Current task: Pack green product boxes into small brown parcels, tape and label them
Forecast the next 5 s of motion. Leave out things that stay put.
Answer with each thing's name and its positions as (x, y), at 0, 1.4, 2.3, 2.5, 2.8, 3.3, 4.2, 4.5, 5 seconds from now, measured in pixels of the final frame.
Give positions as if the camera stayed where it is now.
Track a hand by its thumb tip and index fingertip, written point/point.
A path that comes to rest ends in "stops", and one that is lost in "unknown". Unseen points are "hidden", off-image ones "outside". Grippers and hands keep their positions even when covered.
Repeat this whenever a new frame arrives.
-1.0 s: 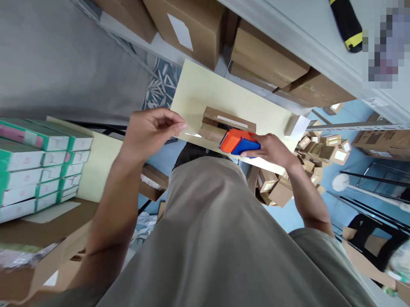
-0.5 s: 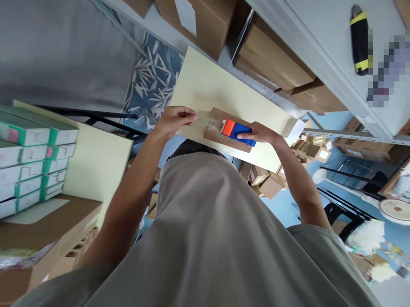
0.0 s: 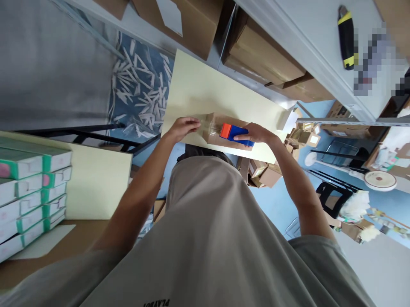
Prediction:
small brown cardboard parcel: (225, 131) (229, 132) (228, 131) (229, 131) (232, 132) (232, 133) (230, 112) stops
orange and blue tape dispenser: (236, 135) (258, 140) (259, 133) (259, 132) (264, 135) (264, 135) (264, 135) (261, 135) (259, 164)
left hand: (204, 125)/(198, 123) (216, 113)/(209, 110) (214, 111)/(208, 113) (216, 109)/(208, 114) (219, 122)/(212, 130) (217, 125)/(210, 133) (212, 136)/(206, 131) (222, 132)/(210, 122) (251, 154)/(243, 149)
right hand: (232, 140)/(245, 139) (256, 146)/(260, 145) unknown

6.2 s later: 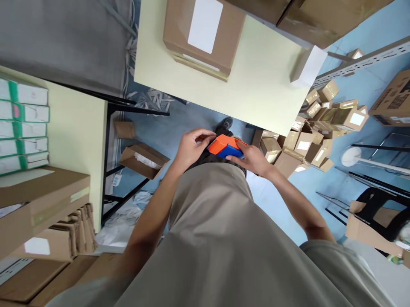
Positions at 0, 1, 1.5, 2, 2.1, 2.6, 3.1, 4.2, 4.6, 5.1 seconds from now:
small brown cardboard parcel: (204, 32) (204, 32) (204, 32) (201, 5) (204, 5) (213, 17) (205, 53) (189, 34) (184, 41) (182, 45)
orange and blue tape dispenser: (225, 148) (252, 96) (248, 92) (227, 99) (226, 102) (262, 68) (215, 87) (231, 86) (259, 84) (245, 52)
left hand: (214, 136)/(216, 136) (198, 72)/(196, 74) (195, 57)/(186, 53) (207, 39)/(186, 15) (207, 39)/(189, 15) (211, 47)/(201, 24) (203, 32)/(198, 16) (216, 73)/(223, 37) (206, 76)/(218, 46) (206, 79)/(215, 48)
right hand: (225, 156)/(230, 151) (248, 103)/(254, 101) (243, 99)/(248, 98) (222, 105)/(227, 105) (222, 110)/(226, 109) (255, 71)/(261, 73) (223, 93)/(218, 91) (235, 91)/(233, 86) (255, 90)/(262, 83) (242, 57)/(240, 61)

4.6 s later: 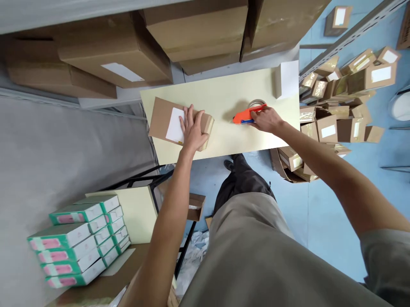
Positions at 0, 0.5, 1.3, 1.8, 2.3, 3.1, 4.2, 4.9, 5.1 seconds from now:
small brown cardboard parcel: (180, 125) (180, 126) (168, 122) (168, 122) (181, 123) (178, 125) (204, 115) (208, 111) (211, 118)
orange and blue tape dispenser: (250, 113) (225, 102) (180, 17) outside outside stops
left hand: (205, 135)/(204, 111) (206, 137)/(202, 113) (139, 47)/(151, 52) (156, 62)/(168, 60) (206, 142)/(203, 126) (157, 91)/(158, 102) (187, 116)/(190, 122) (194, 134)/(190, 123) (198, 141)/(192, 125)
right hand: (248, 122)/(252, 111) (225, 108)/(225, 109) (180, 37)/(181, 16) outside (220, 122)/(218, 121) (216, 112)/(208, 124) (223, 110)/(231, 121) (231, 126)/(232, 119) (231, 138)/(234, 124)

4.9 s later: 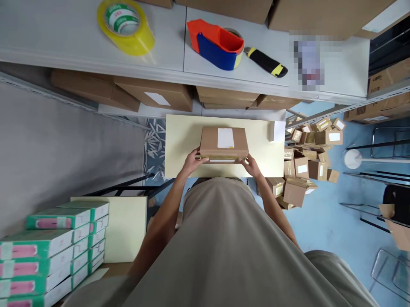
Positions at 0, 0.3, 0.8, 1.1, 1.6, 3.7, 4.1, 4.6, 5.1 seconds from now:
white shipping label: hidden hidden hidden hidden (278, 128) (289, 110) (289, 130) (275, 143) (236, 151)
left hand: (208, 158)/(205, 149) (207, 164)/(204, 150) (210, 162)/(206, 153) (210, 154)/(197, 142) (252, 145)/(244, 138) (276, 137)/(272, 125) (282, 128)/(278, 132) (271, 150)/(265, 152) (235, 161)/(233, 163)
right hand: (238, 158)/(238, 152) (234, 165)/(237, 154) (235, 164)/(237, 154) (265, 149)/(265, 141) (274, 140)/(270, 134) (308, 100)/(301, 105) (317, 125)/(306, 131) (297, 134)/(290, 142) (244, 142)/(244, 147)

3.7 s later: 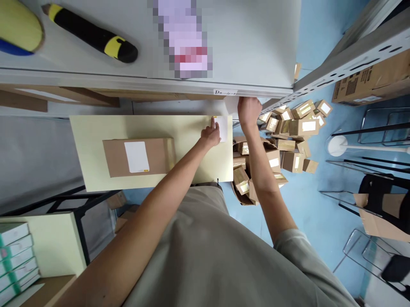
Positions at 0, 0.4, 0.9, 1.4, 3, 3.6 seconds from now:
white shipping label: (232, 105) (224, 135) (186, 161) (123, 178) (90, 204) (95, 197)
left hand: (221, 140)/(217, 123) (211, 134)/(212, 137) (160, 179)/(165, 177) (84, 208)/(98, 202) (9, 164)/(5, 163) (36, 213)/(60, 200)
right hand: (245, 93)/(242, 98) (242, 133)/(239, 138) (199, 154)/(205, 158) (121, 169)/(138, 170) (60, 222)/(82, 218) (71, 226)/(80, 217)

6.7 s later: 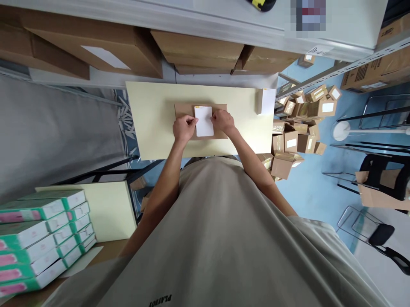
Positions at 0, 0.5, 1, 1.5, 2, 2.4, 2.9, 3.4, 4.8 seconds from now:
small brown cardboard parcel: (201, 121) (201, 121) (201, 121) (201, 121) (201, 121) (201, 121) (201, 121) (221, 142) (311, 144)
white shipping label: (204, 121) (203, 121) (201, 121) (204, 117) (205, 121) (205, 121) (205, 121) hidden (316, 141)
left hand: (196, 119)/(196, 122) (196, 119)/(196, 122) (197, 119)/(197, 122) (193, 121)/(195, 123) (191, 123)/(194, 124) (192, 124)/(195, 126) (179, 144)/(177, 136) (198, 139)/(198, 135) (294, 156)/(294, 153)
right hand: (211, 118)/(212, 121) (208, 130)/(210, 116) (200, 120)/(205, 103) (195, 124)/(196, 110) (192, 143)/(196, 127) (199, 133)/(205, 119) (218, 147)/(229, 136) (241, 155)/(239, 155) (314, 160)/(313, 157)

